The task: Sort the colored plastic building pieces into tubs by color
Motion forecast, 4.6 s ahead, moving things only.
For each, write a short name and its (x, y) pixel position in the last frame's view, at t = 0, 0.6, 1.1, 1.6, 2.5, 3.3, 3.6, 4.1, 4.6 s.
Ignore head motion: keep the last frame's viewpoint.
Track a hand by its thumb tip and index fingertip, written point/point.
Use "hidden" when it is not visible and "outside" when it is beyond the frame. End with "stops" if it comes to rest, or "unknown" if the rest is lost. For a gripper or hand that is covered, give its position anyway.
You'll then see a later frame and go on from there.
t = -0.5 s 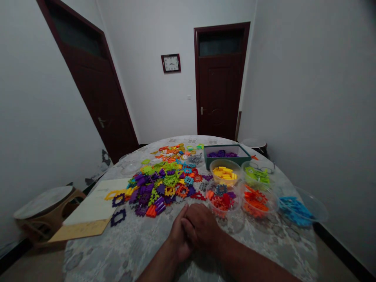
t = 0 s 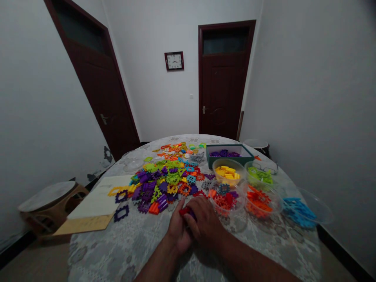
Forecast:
small purple piece: (192, 215) (194, 208) (192, 208) (197, 210) (213, 220) (253, 210) (270, 207) stops
orange double-tube piece: hidden hidden hidden hidden (206, 217) (203, 215) (204, 216) (210, 224) hidden
red toothed piece: (184, 212) (183, 210) (181, 212) (176, 206) (189, 216) (192, 222) (194, 210) (197, 212) (200, 213)
purple toothed piece: hidden hidden hidden hidden hidden (188, 209) (189, 208) (191, 209) (195, 212)
left hand: (188, 199)/(198, 203) (182, 197)/(191, 197) (184, 202)/(185, 199) (179, 199)/(174, 191) (194, 204)/(191, 195) (200, 210)/(197, 198) (201, 210)/(198, 197) (205, 212)/(200, 199) (206, 217)/(204, 202)
right hand: (187, 216)/(187, 213) (193, 210)/(190, 201) (192, 211)/(187, 203) (193, 212)/(190, 210) (206, 225)/(200, 211) (253, 182)/(252, 176) (218, 208)/(213, 198) (209, 215)/(207, 206) (216, 208)/(213, 207)

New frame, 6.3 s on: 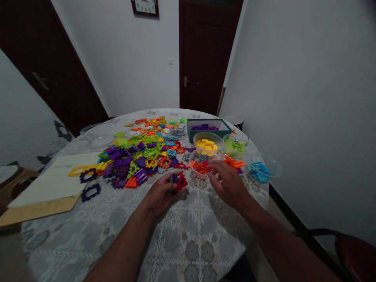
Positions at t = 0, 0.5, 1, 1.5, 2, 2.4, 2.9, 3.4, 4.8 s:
red toothed piece: (181, 183) (184, 189) (201, 167) (201, 167) hidden hidden hidden hidden hidden
purple toothed piece: (175, 179) (178, 184) (177, 183) (182, 184) (206, 126) hidden hidden hidden hidden
gray toothed piece: hidden hidden (185, 159) (185, 159) (185, 159) (185, 159) (186, 172) (186, 132) hidden
left hand: (179, 186)/(180, 174) (183, 191)/(186, 176) (181, 185)/(181, 174) (181, 183)/(184, 177) (173, 175)/(176, 173) (173, 175)/(172, 172) (174, 175)/(173, 175) (175, 179)/(176, 179) (196, 156)/(195, 152)
right hand: (211, 174)/(206, 168) (188, 184)/(183, 176) (207, 156)/(205, 152) (185, 182)/(178, 172) (209, 123)/(208, 117) (188, 159)/(185, 158) (185, 167)/(182, 170) (185, 128)/(181, 124) (165, 220)/(169, 219)

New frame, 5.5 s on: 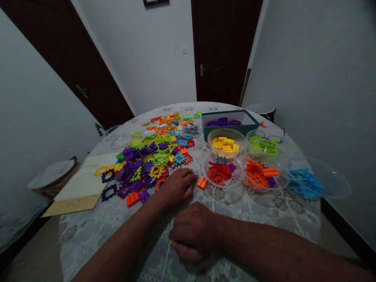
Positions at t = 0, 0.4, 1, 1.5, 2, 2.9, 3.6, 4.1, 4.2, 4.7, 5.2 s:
orange toothed frame piece: hidden hidden hidden hidden hidden hidden hidden (149, 180) (151, 179) (151, 176) (154, 173)
gray perforated toothed piece: hidden hidden (161, 217) (165, 213) (171, 197) hidden hidden hidden hidden (155, 186) (154, 185)
small purple piece: hidden hidden hidden (144, 195) (150, 186) hidden (158, 183) hidden hidden hidden hidden
left hand: (192, 186)/(198, 178) (184, 202)/(187, 193) (147, 204)/(136, 189) (148, 197)/(141, 188) (158, 187)/(152, 181) unknown
right hand: (173, 250)/(180, 245) (182, 202)/(176, 189) (173, 226)/(167, 199) (167, 228)/(165, 197) (167, 203)/(167, 182) (176, 182)/(173, 175) (163, 182)/(155, 179) (152, 178)/(151, 167) (153, 177)/(153, 167) (157, 174)/(156, 167) (158, 174)/(158, 167)

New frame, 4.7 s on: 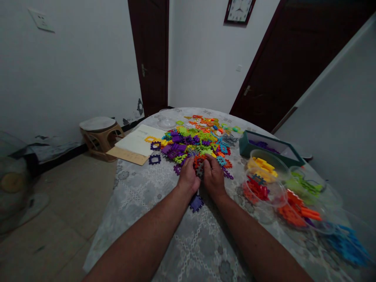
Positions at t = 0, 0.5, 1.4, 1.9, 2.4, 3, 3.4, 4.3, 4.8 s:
gray square frame piece: hidden (195, 156) (202, 161) (235, 126) (229, 136) hidden hidden hidden hidden
gray toothed piece: hidden hidden hidden (193, 152) (197, 154) (204, 158) (220, 174) (229, 137) hidden
orange toothed frame piece: (199, 161) (203, 159) (198, 161) (199, 159) (202, 162) (207, 165) (217, 188) (208, 164) (210, 165)
red toothed piece: hidden hidden hidden hidden hidden hidden (210, 193) (205, 176) (207, 178)
gray perforated toothed piece: (200, 170) (200, 169) (199, 172) (196, 172) (197, 175) (200, 175) (199, 193) (199, 182) (200, 184)
left hand: (195, 155)/(196, 157) (199, 155)/(199, 157) (199, 152)/(196, 155) (200, 152)/(196, 157) (202, 154)/(199, 157) (208, 157)/(205, 159) (221, 179)/(218, 182) (207, 157)/(206, 165) (211, 157)/(211, 165)
right hand: (207, 161)/(204, 155) (206, 161)/(205, 156) (209, 156)/(208, 161) (236, 126)/(234, 124) unknown

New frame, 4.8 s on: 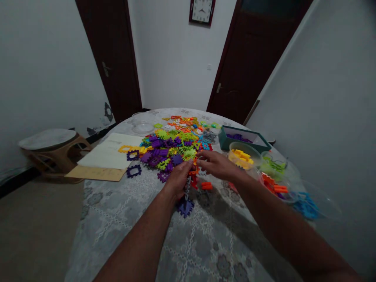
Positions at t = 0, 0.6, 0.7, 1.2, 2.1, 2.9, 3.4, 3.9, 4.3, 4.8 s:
orange toothed frame piece: (194, 167) (222, 169) (242, 170) (271, 186) (271, 186) hidden hidden hidden hidden hidden
red toothed piece: (193, 181) (199, 180) (199, 179) (202, 175) (230, 165) (243, 178) (243, 178) hidden hidden hidden
gray perforated toothed piece: (187, 188) (187, 184) (188, 184) (188, 188) (189, 185) (199, 184) (212, 184) (218, 150) (210, 135) hidden
small purple piece: hidden (193, 171) (194, 170) (192, 171) (189, 172) (197, 175) (199, 172) (195, 170) (192, 164) (203, 166)
left hand: (195, 159)/(196, 165) (196, 175)/(197, 168) (196, 177)/(197, 168) (203, 173)/(198, 169) (192, 158)/(193, 166) (196, 170)/(200, 167) (199, 170)/(200, 164) (196, 162)/(194, 161) (195, 164)/(193, 160) (205, 167)/(202, 165)
right hand: (198, 162)/(194, 159) (230, 168)/(224, 162) (249, 169)/(243, 162) (281, 177)/(274, 171) (230, 176)/(226, 169) (202, 194)/(202, 176) (212, 190)/(207, 185) (221, 151)/(220, 155) (219, 128)/(218, 126) (205, 163)/(201, 163)

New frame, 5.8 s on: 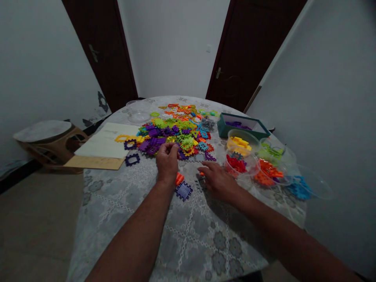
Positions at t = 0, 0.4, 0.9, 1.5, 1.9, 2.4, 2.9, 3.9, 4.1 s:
orange double-tube piece: (202, 174) (206, 172) (250, 149) (269, 174) hidden hidden hidden hidden hidden
orange ribbed piece: (179, 179) (179, 179) (179, 179) (179, 179) (175, 181) (201, 175) (268, 171) stops
purple solid square piece: (184, 191) (184, 191) (184, 191) (184, 191) (184, 191) (184, 191) (184, 191) (194, 159) (195, 160)
left hand: (177, 145)/(175, 145) (173, 144)/(172, 144) (167, 144)/(164, 143) (165, 145)/(162, 144) (164, 145)/(163, 144) (167, 145)/(166, 144) (196, 157)/(193, 158) (199, 162)/(196, 154) (200, 162)/(196, 154)
right hand: (206, 180)/(198, 171) (207, 176)/(202, 168) (250, 154)/(249, 144) (258, 167)/(253, 159) (183, 184)/(171, 178) (202, 178)/(199, 175) (279, 165)/(278, 157) (206, 187)/(203, 186) (209, 189)/(205, 186)

